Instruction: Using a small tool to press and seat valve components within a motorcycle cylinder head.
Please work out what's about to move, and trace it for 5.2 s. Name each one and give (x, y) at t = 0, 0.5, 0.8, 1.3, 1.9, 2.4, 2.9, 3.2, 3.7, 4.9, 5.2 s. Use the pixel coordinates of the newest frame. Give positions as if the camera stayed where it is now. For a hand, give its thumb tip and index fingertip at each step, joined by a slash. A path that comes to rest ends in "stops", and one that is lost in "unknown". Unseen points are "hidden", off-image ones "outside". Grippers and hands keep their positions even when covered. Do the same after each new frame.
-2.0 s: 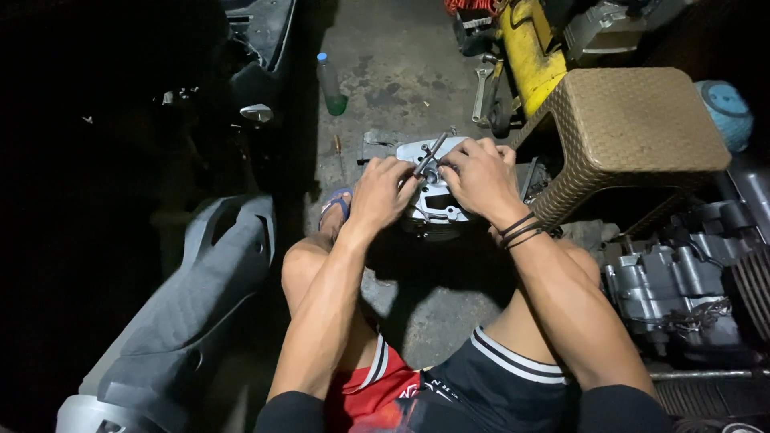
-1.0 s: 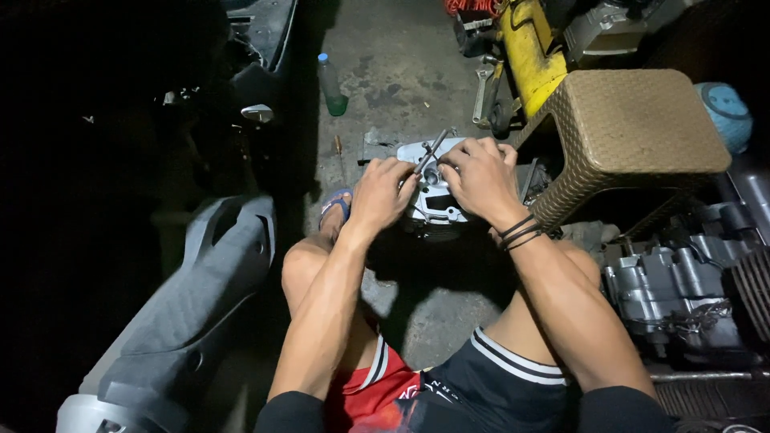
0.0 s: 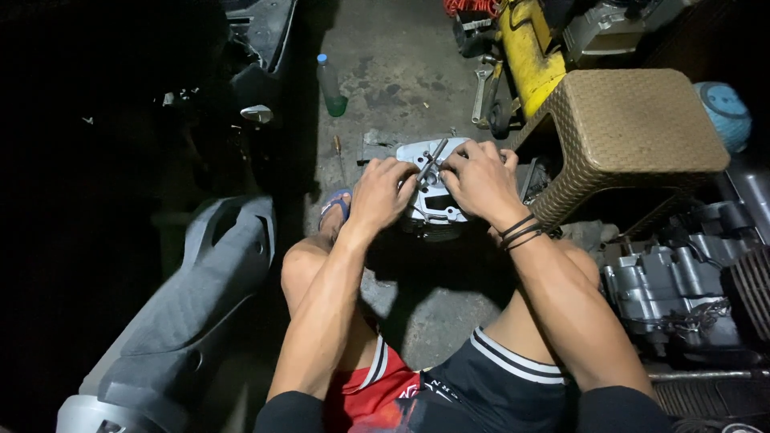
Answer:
left hand: (413, 180)/(415, 170) (413, 180)/(416, 171) (413, 180)/(416, 172) (413, 180)/(416, 171) (413, 180)/(416, 171) (410, 182)/(415, 170) (405, 183)/(414, 162) (403, 183)/(412, 159) (401, 180)/(408, 153) stops

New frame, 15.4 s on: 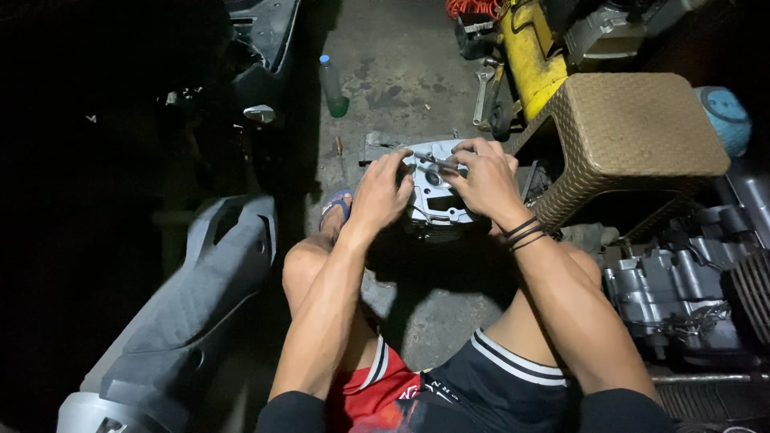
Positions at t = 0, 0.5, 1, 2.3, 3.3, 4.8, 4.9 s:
left hand: (408, 180)/(411, 153) (407, 180)/(410, 152) (407, 180)/(410, 152) (409, 180)/(411, 153) (434, 173)/(432, 161) (434, 173)/(429, 165) (434, 174)/(428, 167)
right hand: (447, 176)/(449, 170) (447, 177)/(449, 171) (450, 176)/(452, 173) (447, 177)/(453, 173) (483, 168)/(484, 188) (484, 164)/(483, 187) (479, 162)/(486, 185)

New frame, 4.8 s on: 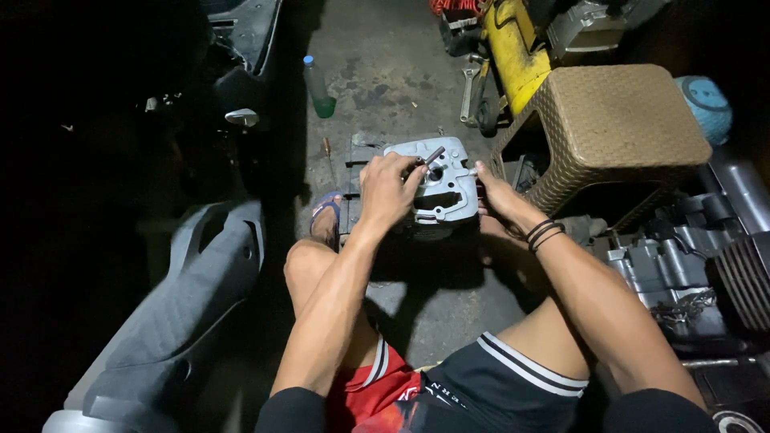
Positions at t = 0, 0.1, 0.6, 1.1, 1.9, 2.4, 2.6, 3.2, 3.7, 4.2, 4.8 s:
metal T-handle valve tool: (426, 162) (425, 163) (425, 160) (369, 158) (401, 156) (407, 155) (409, 154) (413, 155) stops
left hand: (424, 171)/(418, 163) (424, 172)/(418, 165) (425, 168)/(419, 160) (331, 137)/(338, 134) (383, 139)/(382, 140) (386, 142)/(383, 140) (389, 143)/(385, 140) (389, 144)/(393, 143) (388, 144)/(386, 132) stops
right hand: (473, 161)/(472, 184) (468, 159)/(475, 182) (466, 160)/(472, 183) (479, 161)/(481, 168) (442, 182)/(438, 171) (444, 172)/(441, 172) (447, 172)/(447, 174) (447, 173)/(447, 175) (452, 173)/(451, 172) (449, 177)/(450, 166) (453, 168)/(452, 161)

